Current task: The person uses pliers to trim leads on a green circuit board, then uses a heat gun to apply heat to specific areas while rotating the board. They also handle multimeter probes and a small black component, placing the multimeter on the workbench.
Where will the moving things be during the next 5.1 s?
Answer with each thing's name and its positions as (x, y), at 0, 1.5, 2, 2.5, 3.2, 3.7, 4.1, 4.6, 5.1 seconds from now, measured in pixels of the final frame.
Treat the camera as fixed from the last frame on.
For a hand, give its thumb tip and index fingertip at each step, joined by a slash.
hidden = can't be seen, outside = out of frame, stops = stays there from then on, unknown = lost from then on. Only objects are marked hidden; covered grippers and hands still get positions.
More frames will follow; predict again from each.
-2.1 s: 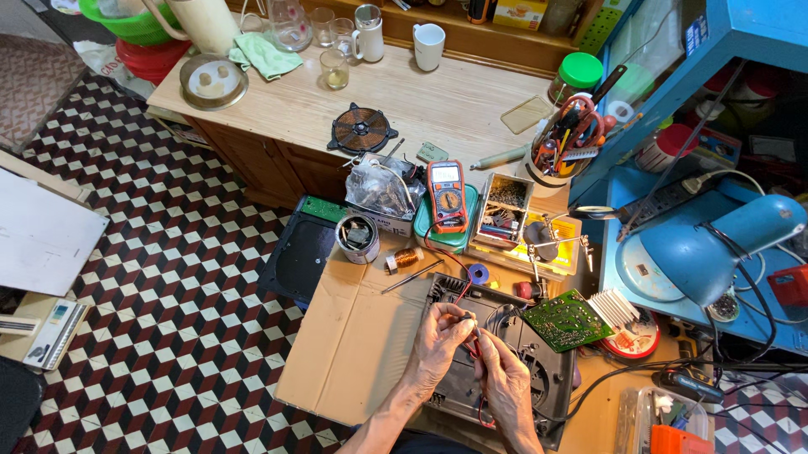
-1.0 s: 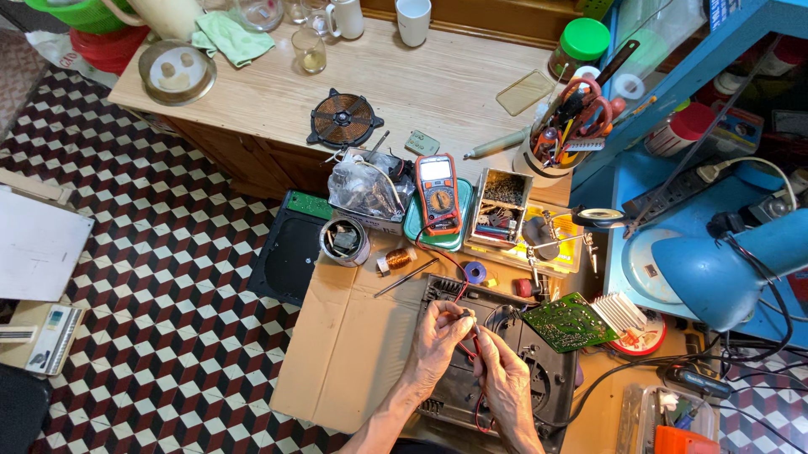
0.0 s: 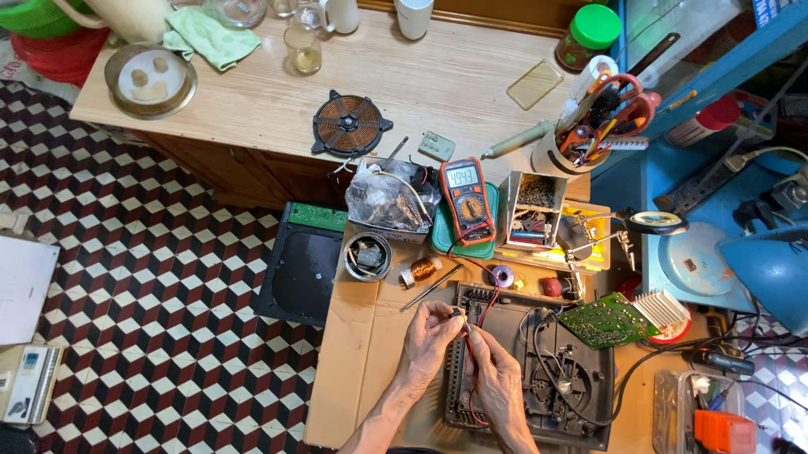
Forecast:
small black component: (457, 313) hidden (545, 375) (533, 360) (581, 337) (594, 308) (600, 304) (601, 306) (590, 327)
red multimeter probe: (468, 337) (493, 355) (482, 352) (471, 349) stops
black multimeter probe: (475, 334) (506, 391) (562, 409) hidden hidden hidden hidden hidden hidden
left hand: (457, 320)/(449, 312) (505, 355)/(499, 324) (591, 427)/(593, 386) (603, 406)/(593, 379) (665, 387)/(653, 356) (686, 332)/(683, 308) (686, 320)/(690, 289) (685, 322)/(689, 289) (683, 323)/(671, 296)
right hand: (475, 336)/(462, 329) (518, 391)/(514, 378) (577, 439)/(564, 425) (616, 438)/(601, 432) (680, 401)/(656, 388) (701, 331)/(692, 319) (699, 321)/(695, 311) (710, 322)/(700, 313) (704, 323)/(688, 316)

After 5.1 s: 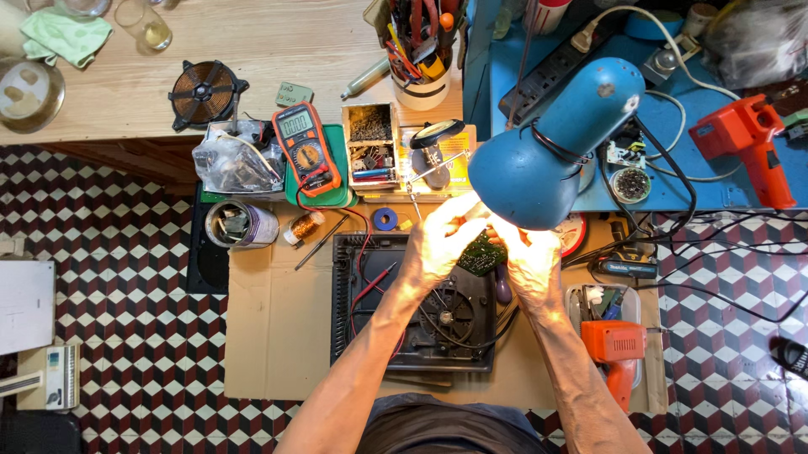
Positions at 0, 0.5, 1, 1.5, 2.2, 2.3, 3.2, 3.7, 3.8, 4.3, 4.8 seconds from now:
orange digital multimeter: (306, 150) (306, 150) (306, 150) (306, 150) (306, 150) (306, 150) (309, 201) (367, 265) (368, 266) (365, 268) (361, 269)
small black component: (456, 247) (455, 269) (455, 290) (447, 289) hidden hidden (279, 271) stops
green plastic lid: (317, 168) (317, 168) (317, 168) (317, 168) (317, 168) (317, 168) (317, 168) (317, 168) (317, 162) (307, 155) (229, 269)
white rectangular parts container: hidden hidden hidden hidden hidden hidden hidden hidden hidden (324, 165) (262, 278)
left hand: (477, 223)/(475, 197) (471, 240)/(473, 220) (463, 295)/(472, 285) (435, 307)/(441, 295) (329, 323)/(341, 311) (316, 322)/(321, 306) (288, 200)/(294, 200) (317, 193)/(325, 201) (320, 190)/(326, 201) (306, 182)/(317, 189) (228, 303)/(256, 292)
right hand: (498, 220)/(490, 215) (493, 239)/(494, 229) (482, 293)/(483, 289) (449, 310)/(448, 303) (336, 328)/(337, 322) (317, 320)/(311, 309) (279, 238)/(318, 198) (353, 297)/(384, 259) (353, 298)/(385, 260) stops

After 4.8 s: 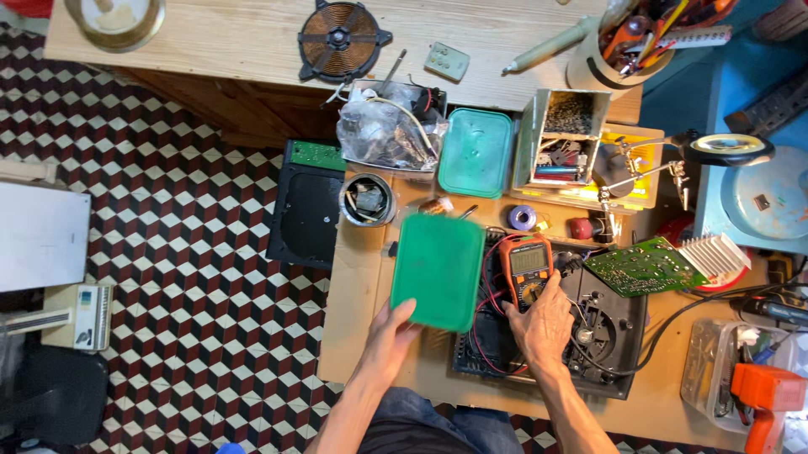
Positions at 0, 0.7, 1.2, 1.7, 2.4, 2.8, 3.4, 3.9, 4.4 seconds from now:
green plastic lid: (437, 271) (408, 324) (394, 352) (409, 356) (399, 367) (398, 375) (334, 371) (397, 356) (399, 351)
white rectangular parts container: (437, 275) (410, 325) (395, 352) (409, 356) (406, 352) (402, 359) (397, 346) stops
left hand: (409, 303)/(415, 286) (394, 299)/(383, 278) (363, 360)/(349, 350) (427, 318)/(422, 303) (402, 311)/(397, 325) (412, 317)/(399, 329) (288, 294)/(306, 327) (392, 300)/(389, 294) (357, 349)/(358, 342)
right hand: (505, 307)/(560, 272) (430, 348)/(445, 340) (427, 328)/(434, 314) (436, 372)/(454, 367) (440, 349)/(426, 352) (429, 336)/(438, 343) (436, 344)/(439, 337) (440, 333)/(443, 324) (438, 330)/(437, 328)

